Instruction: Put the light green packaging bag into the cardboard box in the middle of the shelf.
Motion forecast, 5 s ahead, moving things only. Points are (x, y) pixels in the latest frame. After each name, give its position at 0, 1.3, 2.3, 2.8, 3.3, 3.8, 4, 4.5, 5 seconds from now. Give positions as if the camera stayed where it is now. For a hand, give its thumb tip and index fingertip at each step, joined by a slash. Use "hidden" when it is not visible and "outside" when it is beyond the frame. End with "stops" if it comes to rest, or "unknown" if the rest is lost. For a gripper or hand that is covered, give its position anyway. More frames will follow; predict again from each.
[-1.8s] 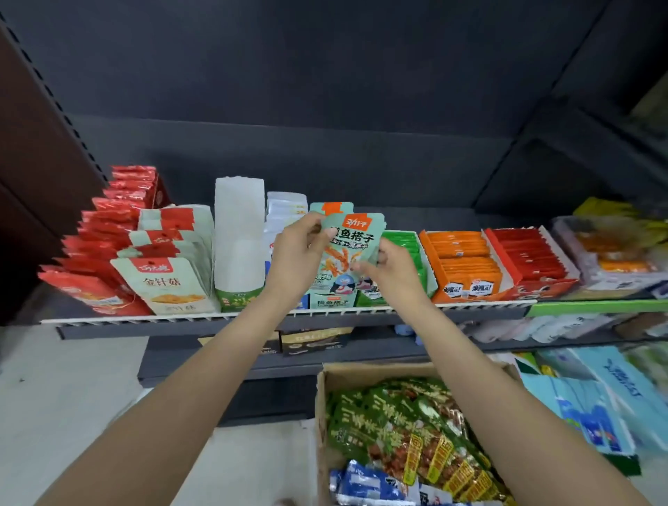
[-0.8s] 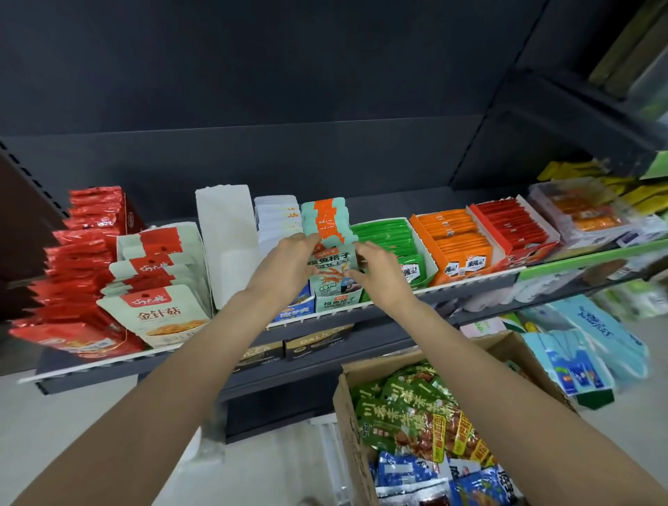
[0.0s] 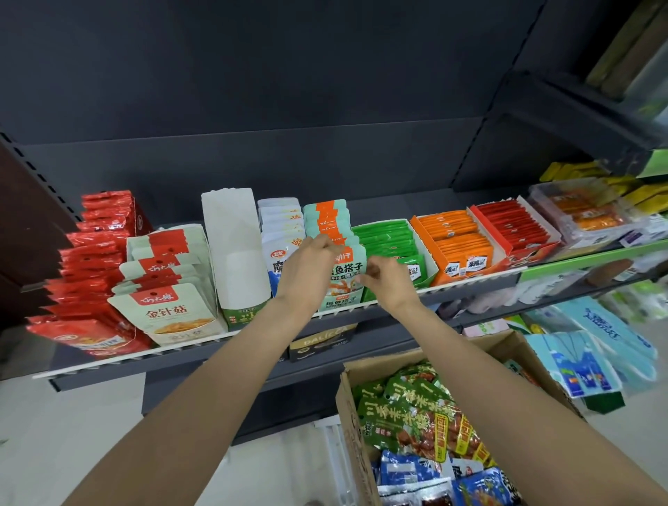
bright green twin snack packet: hidden (420, 505) (415, 433) (403, 316) (387, 244) (393, 271) (402, 267) (416, 232) (421, 240)
bright green twin snack packet: hidden hidden (428, 443) (440, 339) (406, 275) (400, 276) (407, 268) (429, 234) (427, 242)
left hand: (325, 260)/(342, 238) (410, 474)/(404, 462) (395, 423)/(393, 420) (409, 321)/(415, 315) (361, 261)/(365, 264) (368, 272)/(387, 278) (378, 268)/(393, 271) (416, 269)/(419, 260) (412, 243)/(407, 229)
right hand: (355, 277)/(361, 273) (491, 451)/(444, 400) (434, 452)/(443, 451) (451, 347)/(422, 332) (411, 278)/(403, 276) (411, 265)/(403, 260) (420, 262)/(406, 254) (438, 244)/(430, 241) (445, 241)/(447, 231)

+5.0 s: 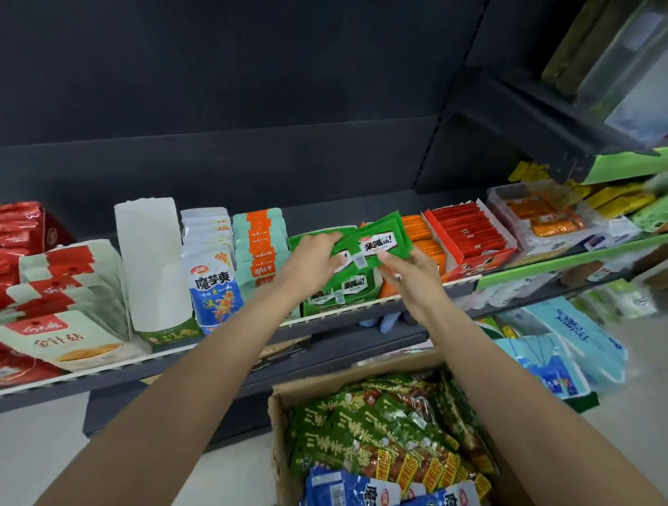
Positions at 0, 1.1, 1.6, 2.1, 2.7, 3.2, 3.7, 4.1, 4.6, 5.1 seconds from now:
bright green twin snack packet: (353, 254) (343, 274) (337, 274) (337, 274) (337, 274) (337, 274) (337, 274) hidden hidden hidden
bright green twin snack packet: (360, 256) (343, 279) (339, 280) (339, 280) (339, 280) (339, 280) (339, 280) hidden hidden hidden
light green snack packet: (471, 400) (471, 400) hidden hidden (442, 421) (422, 433) (411, 429) (405, 392) (326, 327) (270, 276)
blue and white snack packet: (355, 490) (355, 490) (355, 490) (355, 490) (355, 490) (355, 490) outside (358, 383) (262, 307) (186, 265)
left hand: (344, 257)/(342, 241) (315, 267)/(325, 254) (377, 349)/(389, 331) (389, 446)/(407, 392) (393, 428)/(395, 411) outside/(363, 471) (365, 495)/(361, 461) (362, 381)/(354, 365) (246, 287)/(246, 316) (155, 247)/(170, 249)
right hand: (378, 254)/(381, 243) (370, 271)/(355, 261) (418, 328)/(408, 319) (468, 413)/(457, 386) (448, 395)/(459, 401) (422, 412)/(430, 421) (415, 406)/(420, 416) (419, 373)/(415, 367) (323, 298)/(344, 313) (265, 260)/(272, 255)

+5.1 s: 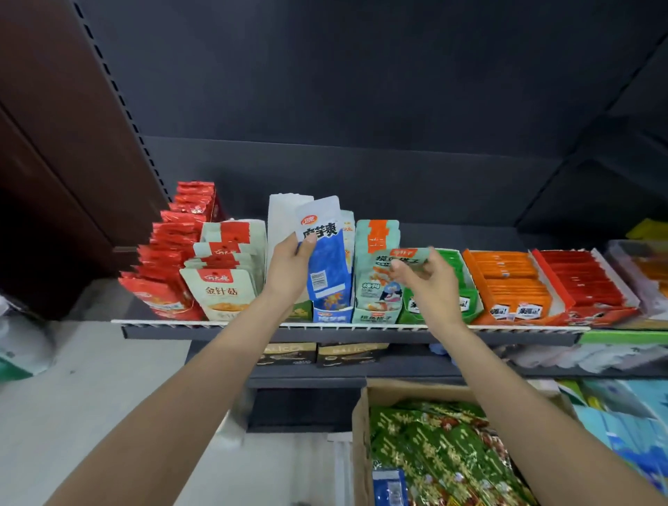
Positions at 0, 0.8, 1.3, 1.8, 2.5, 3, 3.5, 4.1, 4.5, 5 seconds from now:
light green snack packet: (391, 278) (385, 291) (379, 287) (381, 288) (379, 285) (385, 295) stops
blue and white snack packet: (325, 252) (338, 276) (320, 265) (334, 254) (336, 280) (334, 282) (334, 282) (334, 282) (334, 282) hidden
blue and white snack packet: (389, 488) (389, 488) (389, 488) (389, 488) (389, 488) (389, 488) (389, 504) (412, 455) (395, 369) (336, 285)
blue and white snack packet: outside outside outside outside outside outside outside (487, 452) (452, 363) (404, 300)
left hand: (311, 233)/(320, 237) (329, 260)/(335, 249) (306, 248)/(306, 235) (335, 234)/(335, 241) (321, 275)/(333, 243) (441, 431)/(435, 418) outside/(399, 469) (397, 441)/(408, 430) (403, 377)/(394, 349) (308, 280)/(315, 252)
right hand: (394, 262)/(400, 259) (379, 295)/(392, 288) (385, 288)/(400, 254) (386, 287)/(395, 263) (386, 291)/(393, 267) (457, 413)/(455, 413) outside (480, 419)/(479, 424) (468, 353)/(470, 346) (422, 299)/(414, 273)

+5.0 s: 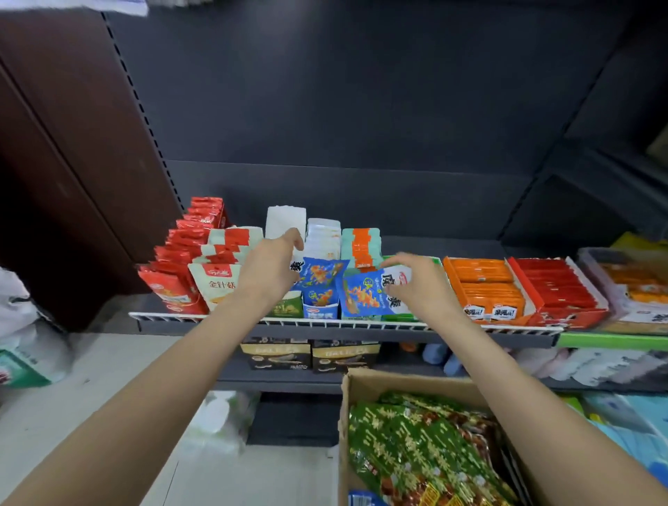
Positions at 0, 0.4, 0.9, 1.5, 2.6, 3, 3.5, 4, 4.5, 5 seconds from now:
blue and white snack packet: (376, 291) (341, 263) (310, 278) (314, 289) (321, 287) stops
blue and white snack packet: hidden hidden hidden hidden hidden hidden (382, 482) (390, 433) (396, 449) (406, 406)
blue and white snack packet: outside outside outside outside outside outside outside outside outside (478, 458)
left hand: (291, 270)/(297, 247) (291, 256)/(314, 247) (318, 249)/(325, 251) (305, 258)/(316, 260) (381, 504)/(376, 468) outside/(377, 481) (387, 472)/(373, 461) (391, 431)/(371, 407) (390, 455)/(382, 448) (442, 437)/(399, 386)
right hand: (387, 287)/(380, 265) (348, 255)/(350, 242) (321, 271)/(318, 268) (335, 271)/(328, 266) (450, 505)/(416, 434) (473, 499)/(432, 460) outside/(412, 498) (433, 448)/(434, 453) (448, 503)/(432, 459) (437, 398)/(436, 406)

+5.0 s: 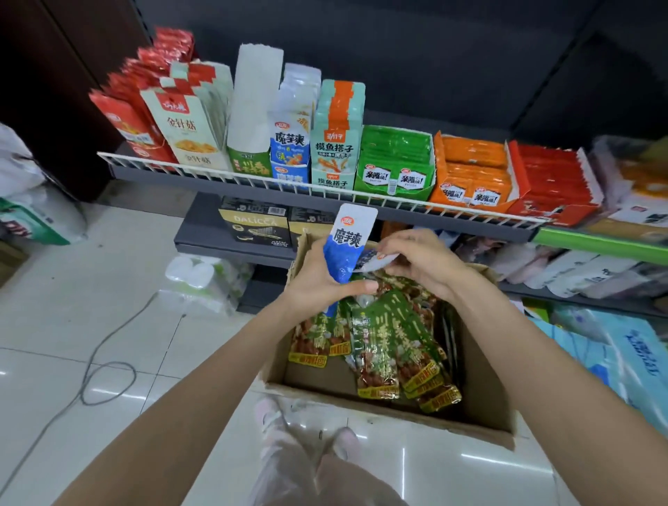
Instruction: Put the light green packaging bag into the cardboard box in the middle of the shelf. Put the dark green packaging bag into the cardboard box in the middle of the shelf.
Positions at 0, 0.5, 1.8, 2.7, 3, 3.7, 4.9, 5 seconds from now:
blue and white snack packet: (345, 250) (277, 148) (284, 121) (285, 135) hidden hidden hidden hidden
blue and white snack packet: (374, 261) (274, 126) (266, 101) (277, 132) (281, 135) (287, 142) stops
left hand: (372, 277)/(345, 235) (300, 154)/(286, 127) (284, 115)/(277, 113) (281, 118)/(288, 100) (303, 129)/(306, 118) (370, 337)/(359, 284) (372, 256)/(366, 260) (370, 253)/(366, 258)
right hand: (378, 247)/(374, 253) (317, 136)/(319, 133) (299, 115)/(314, 120) (292, 122)/(291, 112) (324, 111)/(322, 105) (393, 322)/(408, 291) (397, 287)/(395, 271) (410, 298)/(404, 292)

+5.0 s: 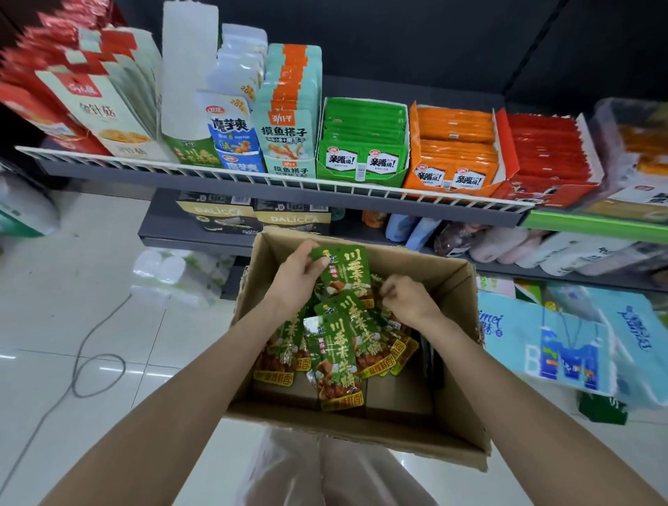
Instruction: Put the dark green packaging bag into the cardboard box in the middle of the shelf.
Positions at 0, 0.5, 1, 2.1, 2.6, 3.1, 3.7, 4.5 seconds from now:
dark green snack packet: (343, 274) (305, 265) (259, 197) (185, 29) (188, 44) hidden hidden hidden
dark green snack packet: (388, 311) (372, 303) (298, 196) (201, 40) (202, 57) stops
dark green snack packets: (335, 359) (335, 359) (335, 359) (335, 359) (335, 359) (335, 359) (335, 359) (334, 324)
left hand: (331, 257)/(328, 261) (286, 239)/(283, 247) (242, 112)/(267, 134) outside (178, 6)/outside (202, 37)/(211, 28) (326, 285)/(327, 278) (314, 291)/(304, 263)
right hand: (383, 298)/(378, 291) (380, 295)/(376, 277) (310, 182)/(322, 191) (200, 24)/(214, 2) (205, 14)/(204, 8) (230, 57)/(222, 49) (350, 304)/(347, 301) (372, 306)/(376, 315)

